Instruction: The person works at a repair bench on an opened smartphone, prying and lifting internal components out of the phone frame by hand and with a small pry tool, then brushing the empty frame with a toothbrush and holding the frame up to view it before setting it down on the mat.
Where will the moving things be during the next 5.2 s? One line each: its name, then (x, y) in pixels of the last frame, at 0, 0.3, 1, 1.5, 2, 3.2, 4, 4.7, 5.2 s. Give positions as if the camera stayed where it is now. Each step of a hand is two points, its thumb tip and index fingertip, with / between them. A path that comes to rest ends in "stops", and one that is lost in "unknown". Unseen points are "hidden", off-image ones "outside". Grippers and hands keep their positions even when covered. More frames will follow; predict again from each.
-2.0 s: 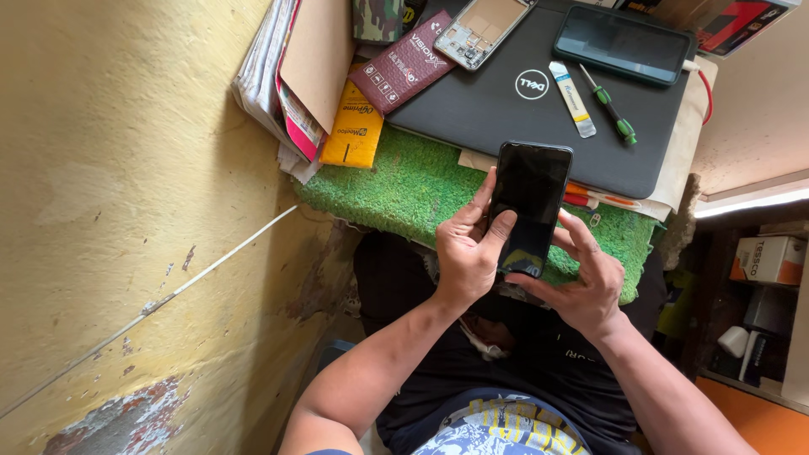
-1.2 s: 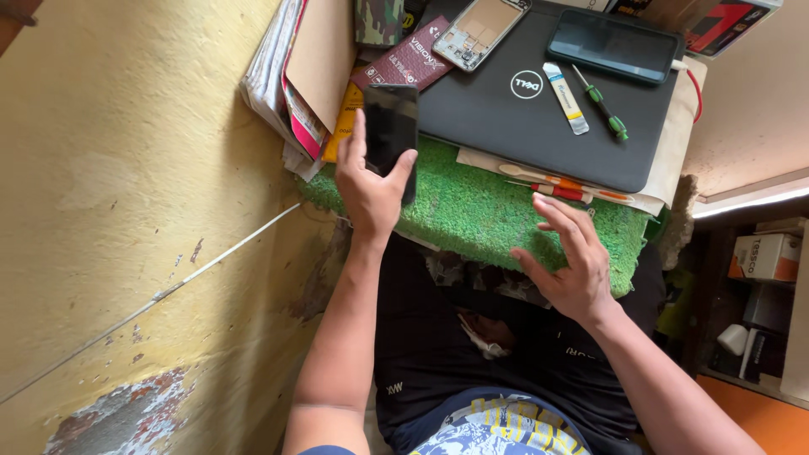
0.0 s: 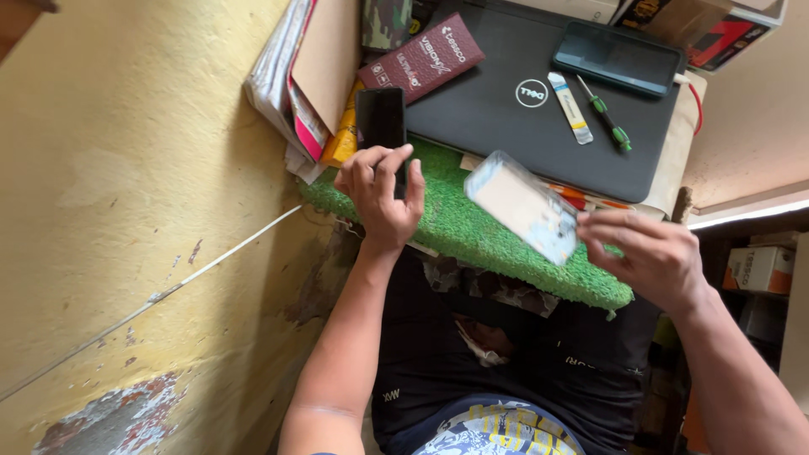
opened silver phone frame: (522, 209) (538, 236) (553, 238) (540, 233) (536, 239) (542, 224) (560, 221) (563, 196) (559, 202)
left hand: (422, 161)/(411, 146) (547, 249)/(547, 219) (572, 280)/(573, 209) (561, 276)/(557, 203) (546, 283)/(552, 214) (557, 271)/(555, 199) (573, 261)/(574, 205) (541, 236)/(535, 149) (579, 245)/(578, 189)
right hand: (581, 234)/(578, 225) (606, 260)/(595, 246) (772, 450)/(774, 442) (644, 183)/(646, 181) (611, 188)/(615, 187) (610, 195)/(618, 194) (615, 226)/(614, 213) (614, 212)/(616, 202) (612, 218)/(610, 203)

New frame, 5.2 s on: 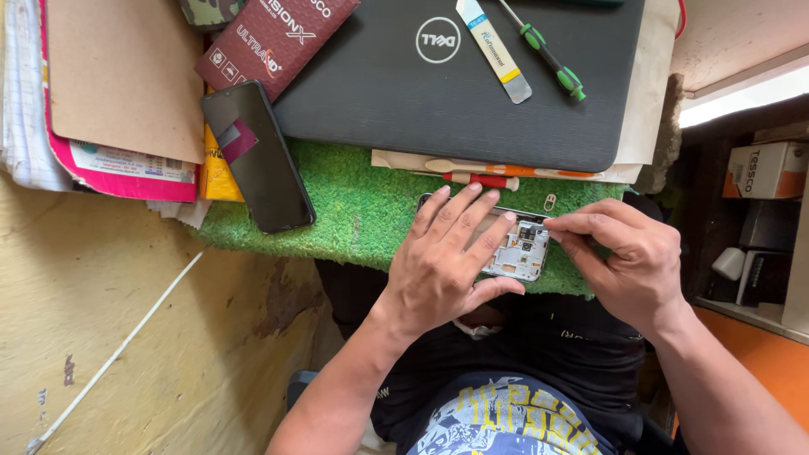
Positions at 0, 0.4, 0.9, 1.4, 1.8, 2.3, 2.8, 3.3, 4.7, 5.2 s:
opened silver phone frame: (484, 238) (484, 240) (483, 239) (482, 238) (474, 236) (471, 234) (472, 239) (471, 243) (465, 248) (466, 247)
left hand: (519, 288)/(506, 215) (518, 286)/(516, 226) (515, 284)/(514, 231) (513, 284)/(511, 228) (509, 283)/(502, 225) (508, 282)/(500, 222) (509, 287)/(498, 226) (509, 291)/(499, 229) stops
right hand: (560, 236)/(553, 220) (561, 236)/(558, 224) (562, 238)/(555, 227) (557, 236)/(552, 227) (549, 239)/(540, 226) (547, 226)/(540, 217) (551, 229)/(546, 214) (544, 247)/(542, 236) (531, 271)/(528, 259) (536, 267)/(526, 249)

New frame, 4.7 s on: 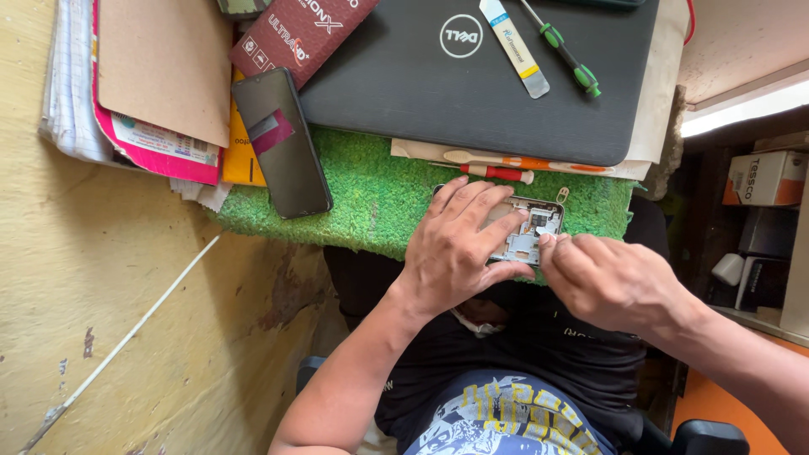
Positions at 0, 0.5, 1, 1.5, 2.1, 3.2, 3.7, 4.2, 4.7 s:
left hand: (529, 273)/(521, 212) (530, 275)/(522, 212) (520, 235)/(530, 211) (530, 223)/(545, 206) (547, 232)/(547, 207) (548, 231)/(547, 208) (548, 234)/(548, 207) (529, 226)/(540, 214) (542, 226)/(539, 217)
right hand: (557, 254)/(554, 242) (561, 250)/(553, 232) (562, 245)/(556, 235) (565, 248)/(560, 237) (586, 229)/(587, 219) (576, 226)/(572, 218) (575, 229)/(575, 221) (585, 221)/(587, 210) (589, 225)/(569, 212)

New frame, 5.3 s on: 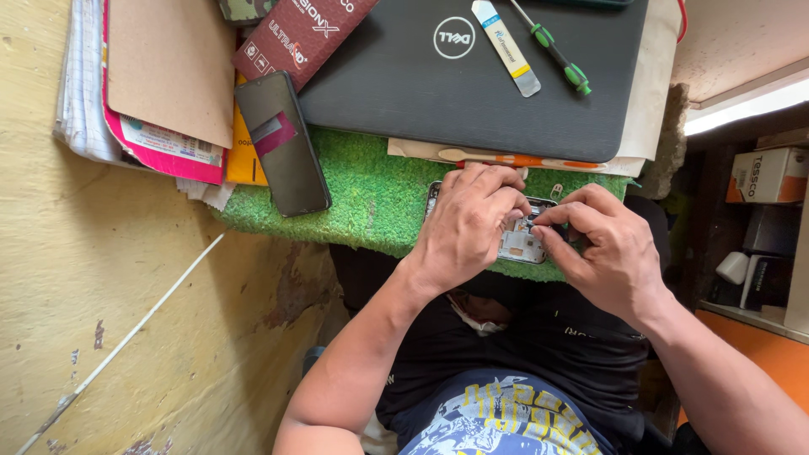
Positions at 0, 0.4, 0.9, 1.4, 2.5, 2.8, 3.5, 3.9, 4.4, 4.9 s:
right hand: (539, 232)/(544, 219) (533, 227)/(543, 215) (541, 228)/(542, 218) (549, 240)/(548, 233) (540, 247)/(537, 231) (551, 249)/(533, 231) (557, 247)/(539, 234) (556, 251)/(536, 236) stops

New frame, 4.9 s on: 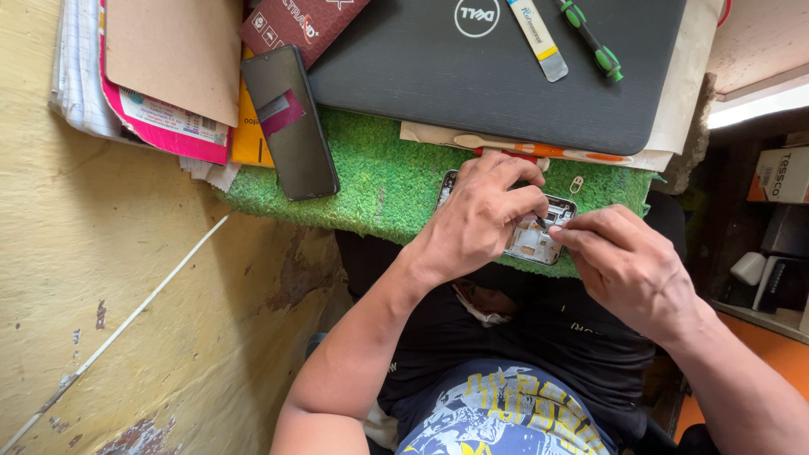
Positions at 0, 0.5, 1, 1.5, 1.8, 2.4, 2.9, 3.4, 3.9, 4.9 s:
right hand: (572, 243)/(556, 232) (575, 239)/(559, 230) (573, 240)/(557, 231) (573, 247)/(556, 233) (576, 243)/(556, 233) (576, 246)/(558, 232) (575, 236)/(559, 229) (572, 235)/(559, 227) (572, 241)/(557, 234) (576, 228)/(573, 217)

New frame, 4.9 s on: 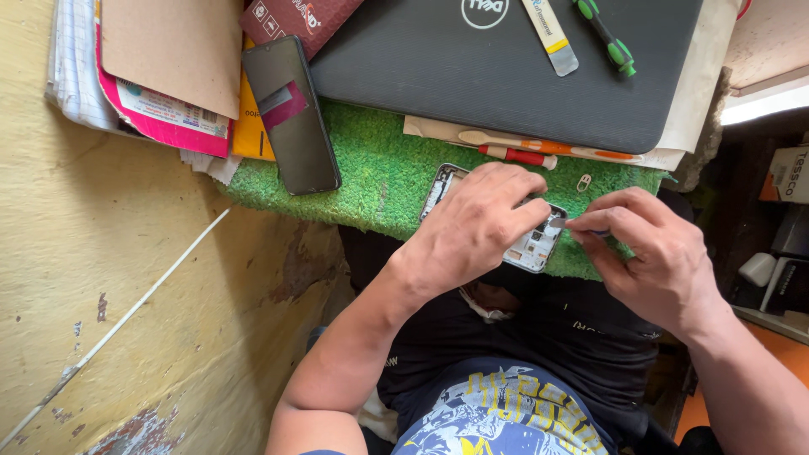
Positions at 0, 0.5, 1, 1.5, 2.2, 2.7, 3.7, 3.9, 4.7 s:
opened silver phone frame: (494, 217) (494, 219) (526, 209) (522, 211) (519, 210) (524, 237) stops
small metal pry tool: (564, 224) (568, 220) (574, 201) (563, 209) hidden hidden hidden hidden hidden
left hand: (525, 224)/(539, 209) (501, 278)/(521, 192) (529, 263)/(558, 177) (531, 261)/(558, 180) (535, 263)/(544, 174) (527, 227)/(510, 186) (533, 224)/(512, 182) (531, 227)/(509, 187) (517, 226)/(506, 192)
right hand: (580, 233)/(577, 221) (581, 230)/(580, 217) (592, 207)/(585, 191) (588, 213)/(572, 199) (597, 191)/(590, 176) (569, 222)/(572, 210) (561, 217)/(560, 205) (562, 217)/(562, 205) (554, 226)/(555, 214)

